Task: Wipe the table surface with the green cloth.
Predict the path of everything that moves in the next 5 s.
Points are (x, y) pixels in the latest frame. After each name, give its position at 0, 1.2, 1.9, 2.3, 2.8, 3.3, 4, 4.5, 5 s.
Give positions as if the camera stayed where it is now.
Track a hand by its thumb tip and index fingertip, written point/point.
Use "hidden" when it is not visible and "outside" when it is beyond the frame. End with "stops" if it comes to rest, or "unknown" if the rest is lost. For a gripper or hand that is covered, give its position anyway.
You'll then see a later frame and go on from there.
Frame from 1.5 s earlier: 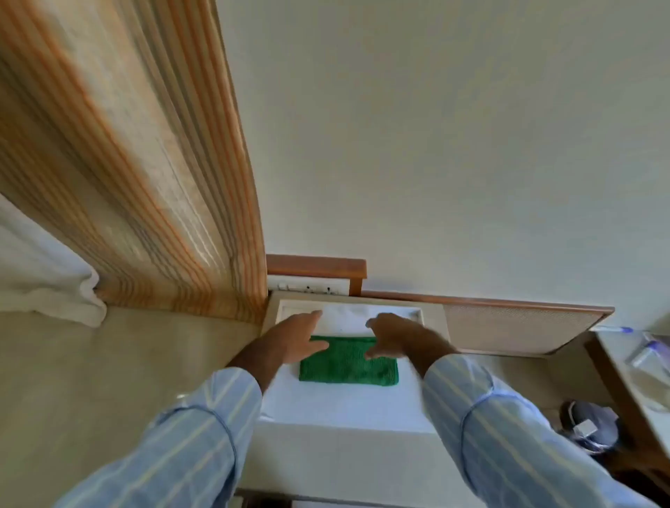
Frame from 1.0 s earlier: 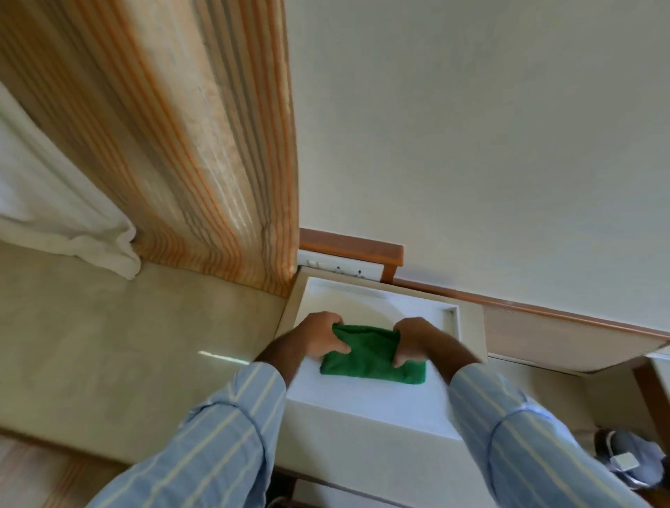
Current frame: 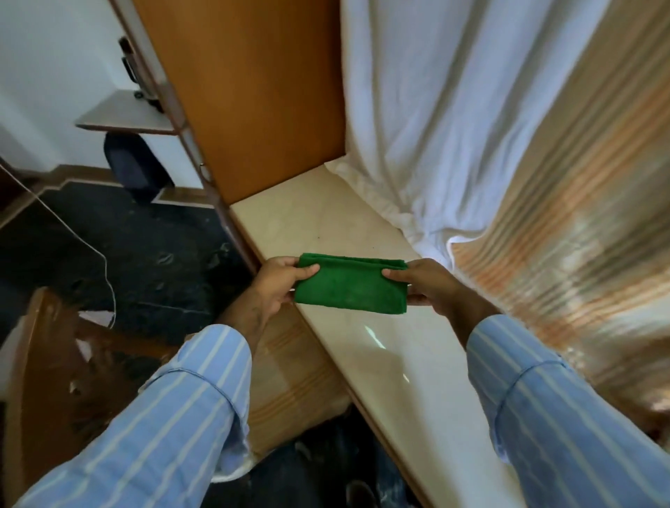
green cloth: (351, 284) (317, 233) (340, 240) (319, 229) (333, 228) (340, 226) (365, 248) (364, 235) (346, 264)
left hand: (319, 270)/(318, 267) (336, 239)/(317, 230) (354, 251)/(343, 234) (333, 234)/(320, 221) (343, 236)/(336, 220) (350, 234)/(344, 218) (371, 263)/(375, 244) (371, 246)/(370, 227) (358, 276)/(351, 255)
right hand: (383, 273)/(387, 275) (387, 275)/(401, 259) stops

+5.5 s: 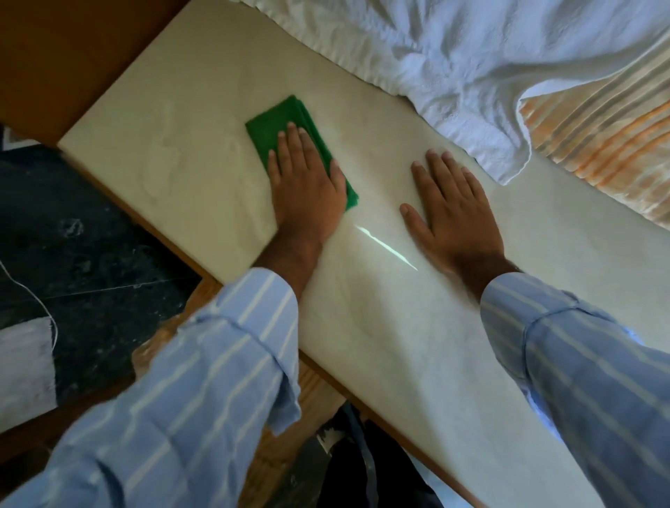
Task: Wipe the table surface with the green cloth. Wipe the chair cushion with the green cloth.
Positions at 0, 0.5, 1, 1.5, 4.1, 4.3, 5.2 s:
green cloth: (300, 157) (330, 226) (293, 227) (159, 345) (147, 320) (208, 302) (129, 395)
left hand: (329, 166)/(295, 138) (312, 175)/(305, 175) (270, 210)/(263, 206) (101, 358)/(109, 354) (152, 331)/(153, 322) (218, 313)/(212, 293) (124, 408)/(125, 398)
right hand: (408, 203)/(422, 159) (397, 207)/(418, 176) (320, 260)/(335, 254) (200, 335)/(215, 316) (251, 309)/(245, 287) (254, 305)/(249, 283) (249, 308)/(245, 283)

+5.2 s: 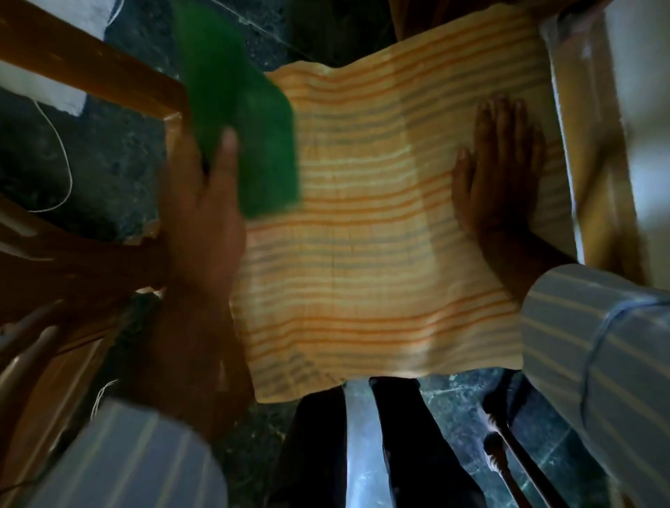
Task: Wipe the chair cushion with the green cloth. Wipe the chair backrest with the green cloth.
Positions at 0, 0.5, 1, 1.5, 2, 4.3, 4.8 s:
green cloth: (243, 115) (300, 271) (322, 223) (356, 212) (356, 203) outside hidden
left hand: (229, 130)/(227, 116) (312, 309)/(304, 272) (291, 240)/(293, 217) (358, 238)/(331, 204) (311, 209)/(300, 200) unknown
right hand: (467, 143)/(496, 94) (469, 146)/(497, 101) (464, 155)/(485, 112) (407, 173)/(412, 198) (383, 222)/(398, 202) outside unknown

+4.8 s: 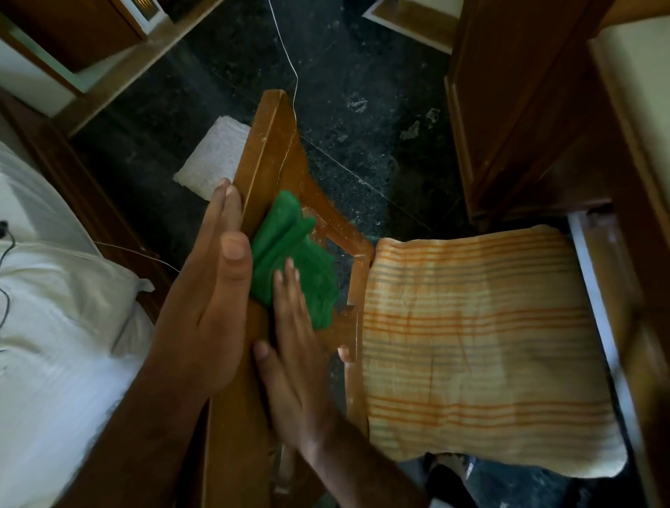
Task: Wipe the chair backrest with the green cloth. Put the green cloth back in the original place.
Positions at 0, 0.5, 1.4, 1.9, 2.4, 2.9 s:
green cloth: (326, 185) (315, 175) (345, 193) (446, 213) outside hidden

